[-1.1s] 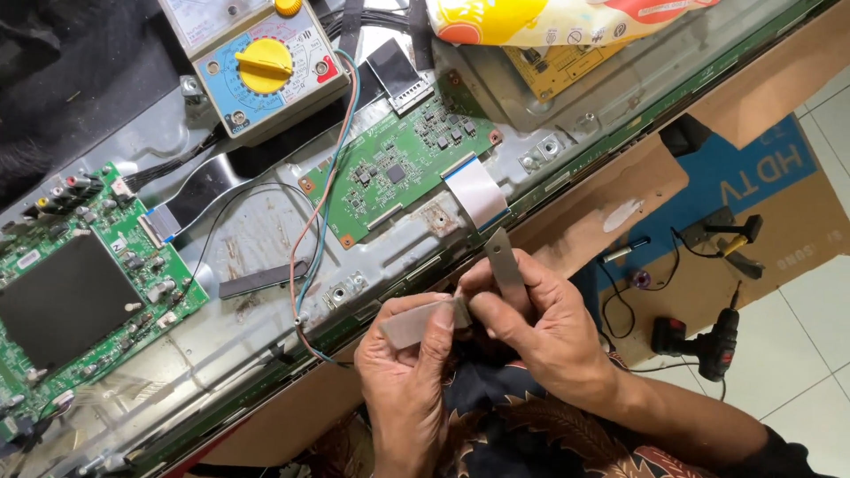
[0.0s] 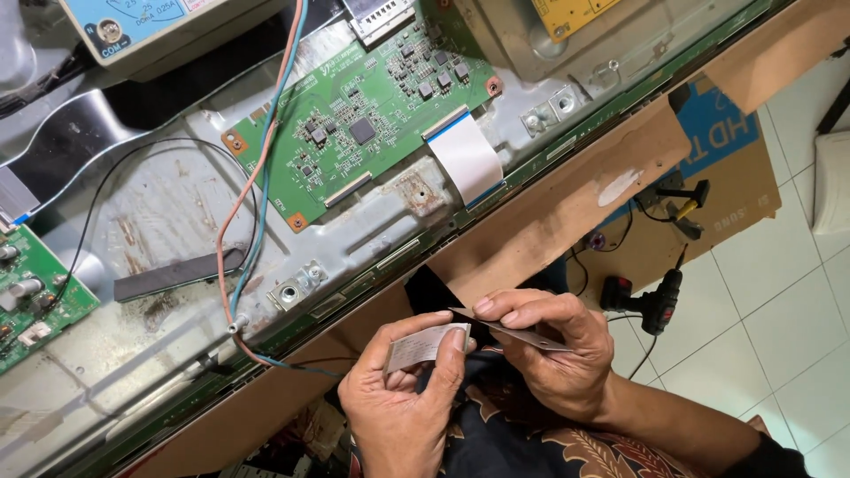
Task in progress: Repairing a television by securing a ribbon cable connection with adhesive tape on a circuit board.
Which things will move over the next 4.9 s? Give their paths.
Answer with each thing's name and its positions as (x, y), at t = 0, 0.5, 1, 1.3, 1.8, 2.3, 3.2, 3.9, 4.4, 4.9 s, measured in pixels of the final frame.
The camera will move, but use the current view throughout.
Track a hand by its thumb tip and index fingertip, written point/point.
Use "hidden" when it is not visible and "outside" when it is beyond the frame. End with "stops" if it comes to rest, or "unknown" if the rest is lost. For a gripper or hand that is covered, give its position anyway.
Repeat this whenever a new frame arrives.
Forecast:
flat metal cutter blade: (513, 331) (514, 337) (511, 342) (511, 344) (511, 349) (516, 336) (512, 337) (514, 342) stops

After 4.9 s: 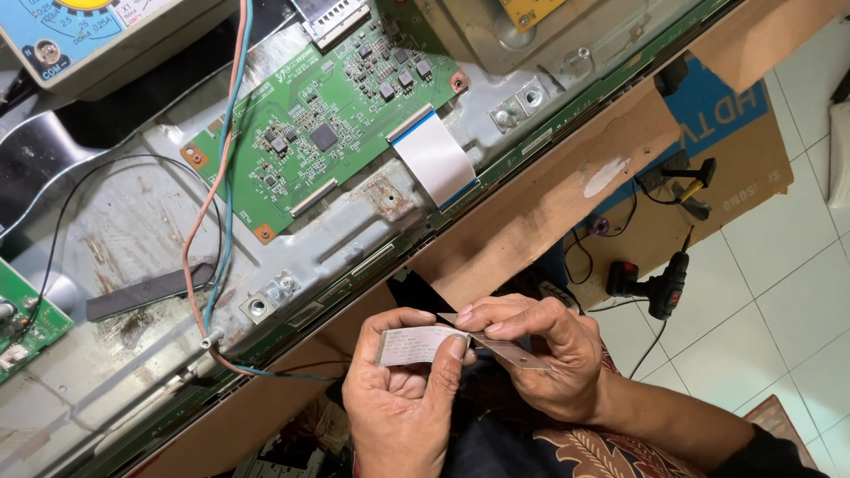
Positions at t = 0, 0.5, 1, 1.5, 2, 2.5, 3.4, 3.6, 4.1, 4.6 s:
white flat ribbon cable: (420, 344) (421, 347) (423, 350) (418, 348) (420, 347) (421, 347) (410, 348) (360, 343) (366, 326) (373, 327)
flat metal cutter blade: (498, 347) (493, 347) (493, 349) (493, 350) (497, 349) (499, 353) (500, 300) (471, 269) (441, 298) (443, 301)
left hand: (457, 341)/(430, 321) (456, 337)/(429, 326) (457, 338)/(430, 329) (455, 343)/(425, 326) (458, 343)/(424, 325) (459, 342)/(426, 328) (437, 335)/(423, 324) (389, 325)/(371, 319) (400, 317)/(381, 307) (408, 317)/(389, 309)
right hand: (487, 348)/(497, 334) (476, 343)/(489, 331) (477, 342)/(488, 334) (479, 347)/(489, 337) (487, 345)/(494, 337) (484, 348)/(492, 339) (505, 310)/(501, 304) (494, 286)/(482, 272) (475, 291)/(413, 287) (470, 307)/(417, 285)

